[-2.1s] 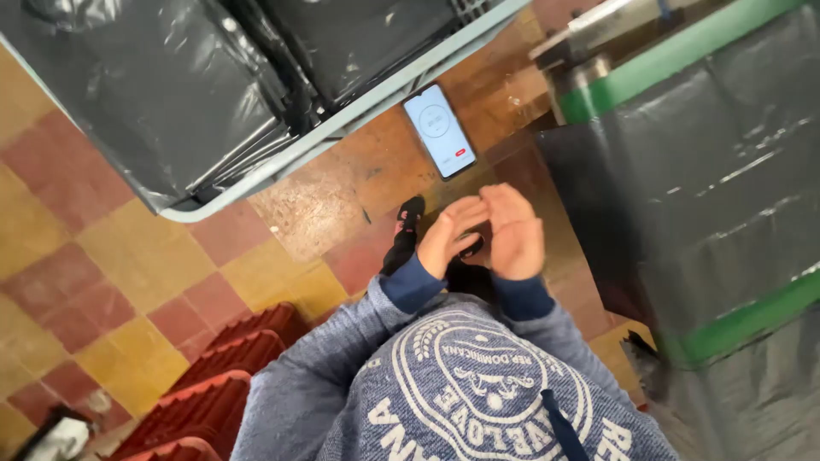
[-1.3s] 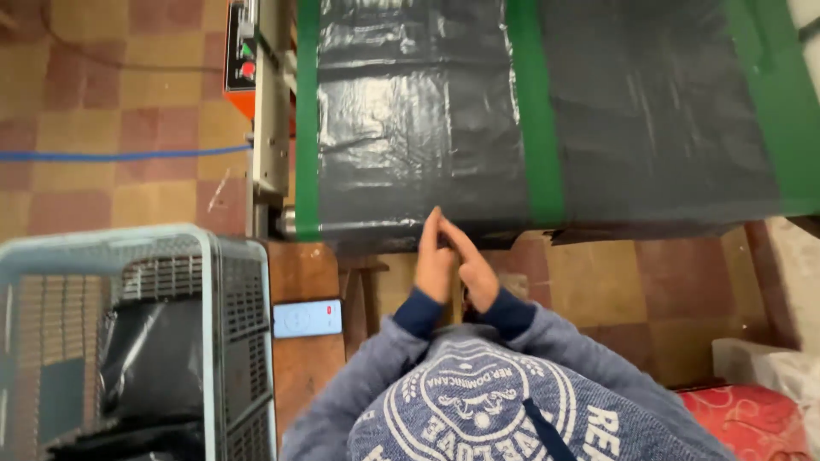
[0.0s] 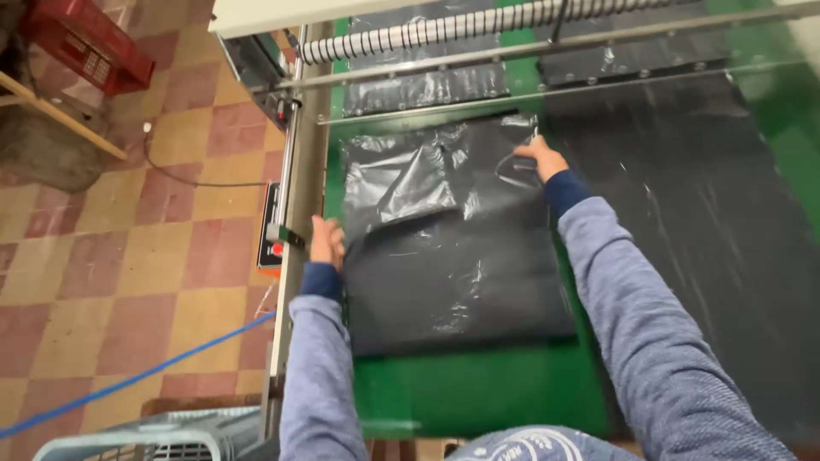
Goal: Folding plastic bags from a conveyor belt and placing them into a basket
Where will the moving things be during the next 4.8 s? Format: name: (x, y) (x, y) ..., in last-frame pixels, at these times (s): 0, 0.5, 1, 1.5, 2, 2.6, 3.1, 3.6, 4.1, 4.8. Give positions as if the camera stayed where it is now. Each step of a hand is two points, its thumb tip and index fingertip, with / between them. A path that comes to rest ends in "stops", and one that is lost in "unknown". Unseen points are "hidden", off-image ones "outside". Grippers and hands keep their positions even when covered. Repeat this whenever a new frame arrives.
black plastic bag: (451, 243) (458, 215) (455, 222) (452, 248) (456, 262) (479, 258) (503, 323) (508, 305) stops
black plastic bag: (698, 243) (698, 243) (698, 243) (698, 243) (698, 243) (698, 243) (698, 243) (698, 243) (654, 264) (703, 255)
left hand: (319, 217)/(338, 217) (383, 240)/(375, 230) (471, 225)/(471, 212) (356, 204)/(364, 212) (473, 249)/(460, 224) (416, 339)/(409, 338) (434, 325)/(428, 314) (491, 388)/(483, 395) (597, 422)/(578, 411) (617, 239)/(624, 225)
right hand: (536, 137)/(520, 144) (508, 136)/(542, 107) (503, 142)/(528, 136) (536, 272)/(536, 268) (445, 253)/(454, 221) (432, 344)/(439, 290) (550, 364)/(544, 367) (693, 446)/(672, 442) (775, 434)/(788, 431) outside

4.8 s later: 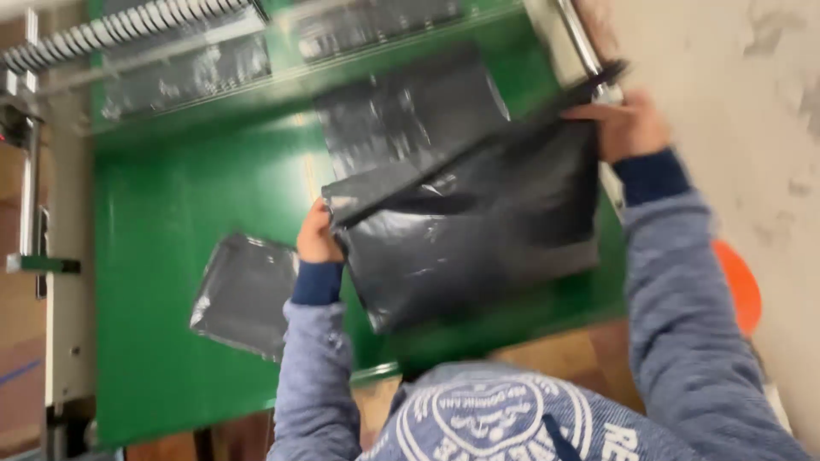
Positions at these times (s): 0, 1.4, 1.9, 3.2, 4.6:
black plastic bag: (461, 205) (441, 175) (442, 182) (485, 260) (387, 308)
left hand: (332, 215)/(335, 201) (418, 163)/(412, 159) (413, 167)/(408, 164) (500, 330)/(492, 332) (326, 349)/(307, 350)
right hand: (623, 89)/(599, 83) (471, 85)/(494, 63) (469, 82)/(482, 65) (497, 337)/(478, 313) (433, 315)/(423, 290)

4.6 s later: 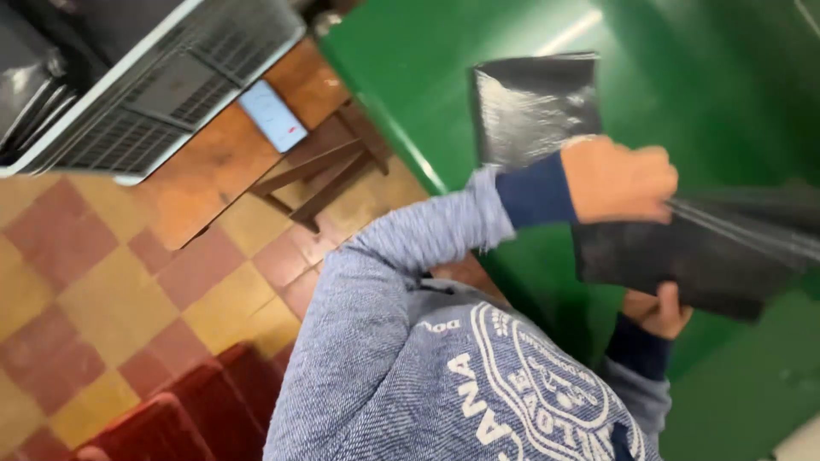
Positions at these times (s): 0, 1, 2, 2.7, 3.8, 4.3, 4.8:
black plastic bag: (536, 109) (553, 165) (531, 197) (231, 15) hidden hidden hidden
black plastic bag: (692, 250) (543, 172) (517, 186) outside (127, 31) stops
left hand: (671, 214)/(648, 191) (521, 97)/(512, 95) (492, 161)/(497, 139) outside outside outside outside
right hand: (667, 292)/(679, 268) (561, 229)/(566, 220) (550, 214)/(552, 202) outside (411, 135)/(409, 133) (506, 239)/(501, 238) (553, 228)/(551, 226)

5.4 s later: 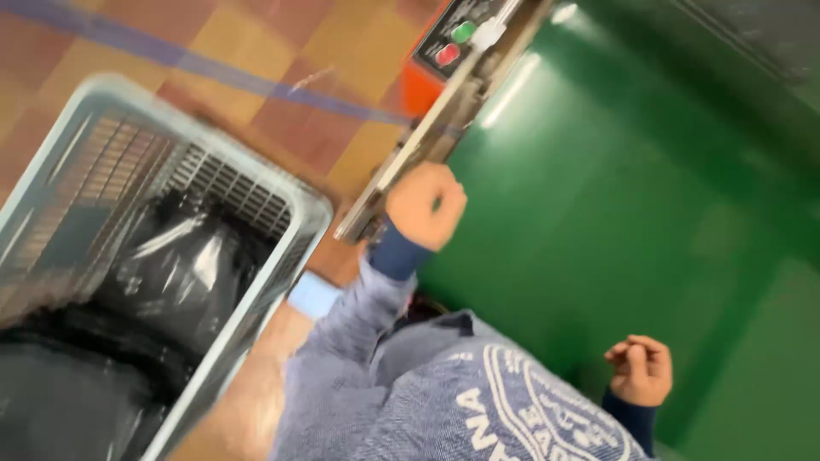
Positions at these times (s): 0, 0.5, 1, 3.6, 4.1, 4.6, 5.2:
left hand: (458, 193)/(450, 195) (314, 288)/(269, 313) (292, 287)/(236, 312) outside outside/(513, 404) (547, 436)/(555, 388) (531, 426)/(519, 417)
right hand: (634, 345)/(634, 342) (621, 371)/(622, 369) (630, 421)/(625, 416) unknown

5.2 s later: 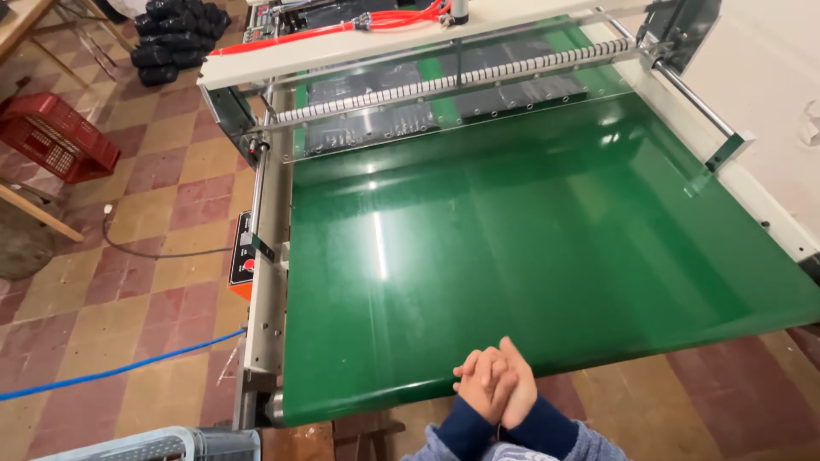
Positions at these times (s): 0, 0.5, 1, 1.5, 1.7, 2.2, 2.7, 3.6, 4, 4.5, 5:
black plastic bag: (515, 85) (515, 85) (515, 85) (515, 85) (515, 85) (816, 159) (597, 198) (565, 186) (606, 142) (624, 183) (627, 228)
left hand: (513, 378)/(504, 382) (505, 365)/(513, 381) (540, 381)/(540, 370) (571, 375)/(560, 324) (573, 364)/(565, 311) (598, 383)/(592, 377) (456, 174)/(453, 197) (531, 198)/(520, 195) (474, 217)/(506, 221) (511, 234)/(487, 224) (587, 302)/(549, 260)
right hand: (485, 368)/(485, 335) (484, 383)/(476, 353) (574, 381)/(589, 338) (627, 363)/(643, 307) (665, 351)/(678, 293) (789, 375)/(778, 362) (633, 147)/(637, 133) (570, 164)/(572, 151) (630, 171)/(618, 168) (664, 265)/(657, 242) (624, 247)/(638, 214)

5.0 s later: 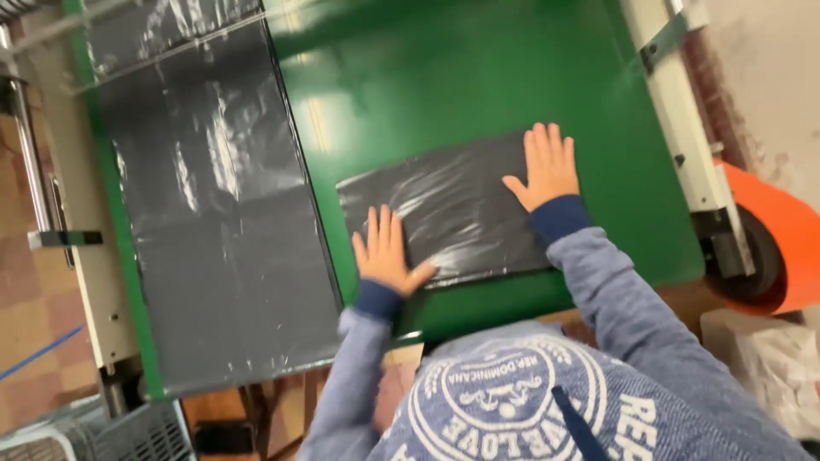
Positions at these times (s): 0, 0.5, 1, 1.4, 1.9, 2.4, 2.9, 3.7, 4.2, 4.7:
black plastic bag: (455, 211) (504, 231) (537, 238) (520, 235) stops
black plastic bag: (218, 211) (218, 211) (218, 211) (218, 211) (214, 362) (296, 270) (320, 228) (271, 277) (270, 304) (301, 335)
left hand: (437, 264)/(399, 214) (471, 229)/(473, 251) (455, 233)/(442, 235) (198, 417)/(199, 417) outside (75, 334)/(108, 311) (181, 224)/(164, 220) (134, 264)/(206, 239) (191, 385)/(175, 379) (276, 343)/(286, 349)
right hand: (501, 179)/(524, 132) (524, 296)/(510, 286) (600, 261)/(600, 255) (420, 380)/(415, 368) outside/(360, 416) (348, 236)/(314, 225) (316, 110)/(320, 66) (322, 279)/(303, 279) (354, 349)/(339, 334) (310, 398)/(296, 377)

